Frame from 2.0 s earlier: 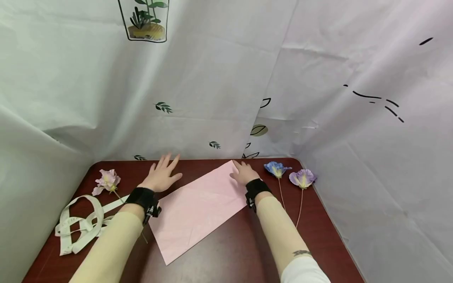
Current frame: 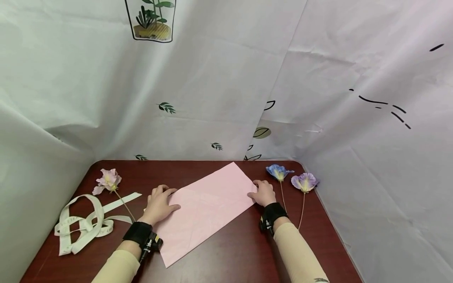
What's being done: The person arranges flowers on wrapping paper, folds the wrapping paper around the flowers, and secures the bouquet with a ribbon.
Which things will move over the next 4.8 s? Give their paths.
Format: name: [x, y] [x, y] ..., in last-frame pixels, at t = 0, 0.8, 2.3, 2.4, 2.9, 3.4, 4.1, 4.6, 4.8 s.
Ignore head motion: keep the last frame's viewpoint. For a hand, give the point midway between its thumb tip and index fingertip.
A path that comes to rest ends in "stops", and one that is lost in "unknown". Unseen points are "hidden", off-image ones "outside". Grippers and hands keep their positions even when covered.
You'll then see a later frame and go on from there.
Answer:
pink and light blue wrapping paper: [202, 211] [203, 208] [207, 199] [209, 201] [213, 203] [211, 202] [211, 203] stops
left hand: [177, 199] [177, 202] [192, 215] [193, 216] [198, 218] [194, 204] [193, 187] [197, 182] [194, 179]
right hand: [252, 189] [253, 191] [255, 187] [258, 186] [239, 181] [230, 196] stops

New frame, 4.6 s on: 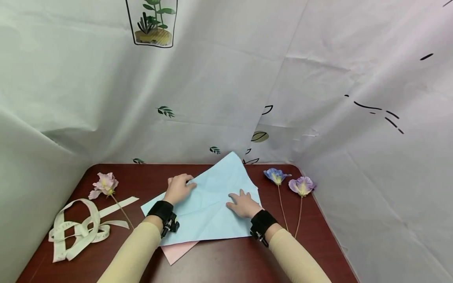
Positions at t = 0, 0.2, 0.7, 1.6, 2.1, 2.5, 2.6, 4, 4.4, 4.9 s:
left hand: [195, 185] [192, 182] [179, 175] [197, 186] [200, 197] [200, 198] [200, 199] [201, 199] [194, 208] [191, 211]

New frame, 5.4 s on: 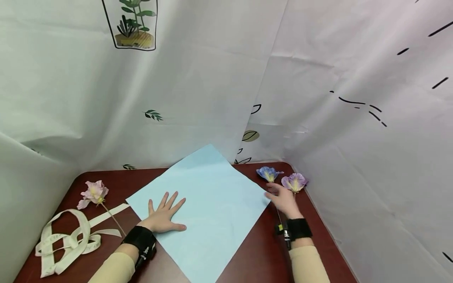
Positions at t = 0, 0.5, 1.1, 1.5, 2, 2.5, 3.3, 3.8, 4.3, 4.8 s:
purple artificial flower: [294, 190] [294, 190] [294, 191] [296, 191] [286, 171] [245, 166] [214, 170] [210, 169] stops
right hand: [268, 191] [296, 215] [297, 217] [299, 214] [286, 194] [247, 190] [218, 192] [214, 190] stops

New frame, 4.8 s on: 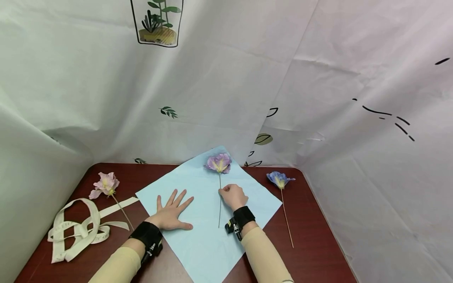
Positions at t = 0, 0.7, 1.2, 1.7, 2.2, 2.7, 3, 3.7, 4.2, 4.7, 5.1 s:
right hand: [222, 193] [221, 194] [220, 194] [221, 194] [220, 195] [226, 200] [228, 202] [233, 208] stops

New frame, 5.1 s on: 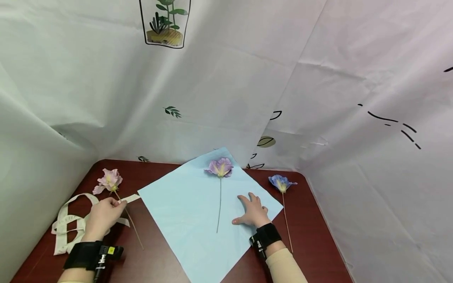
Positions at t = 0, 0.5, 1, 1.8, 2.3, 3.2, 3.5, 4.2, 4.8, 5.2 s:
pink artificial flower: [114, 189] [114, 190] [112, 188] [167, 172] [199, 174] [216, 170] [215, 172] [215, 174] [214, 175] [212, 177]
left hand: [121, 208] [125, 221] [124, 217] [174, 206] [203, 207] [217, 202] stops

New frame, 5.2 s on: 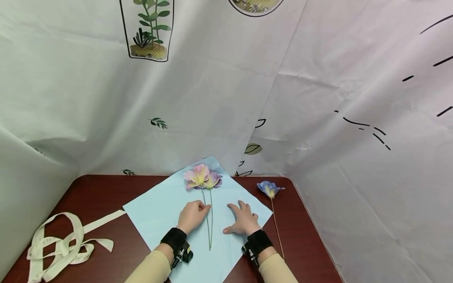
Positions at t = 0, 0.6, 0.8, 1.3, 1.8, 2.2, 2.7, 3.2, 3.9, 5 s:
left hand: [207, 212] [206, 212] [206, 212] [202, 211] [181, 209] [179, 217] [180, 219] stops
right hand: [226, 220] [227, 220] [226, 220] [227, 220] [227, 220] [227, 220] [227, 220] [227, 220] [241, 215] [280, 233]

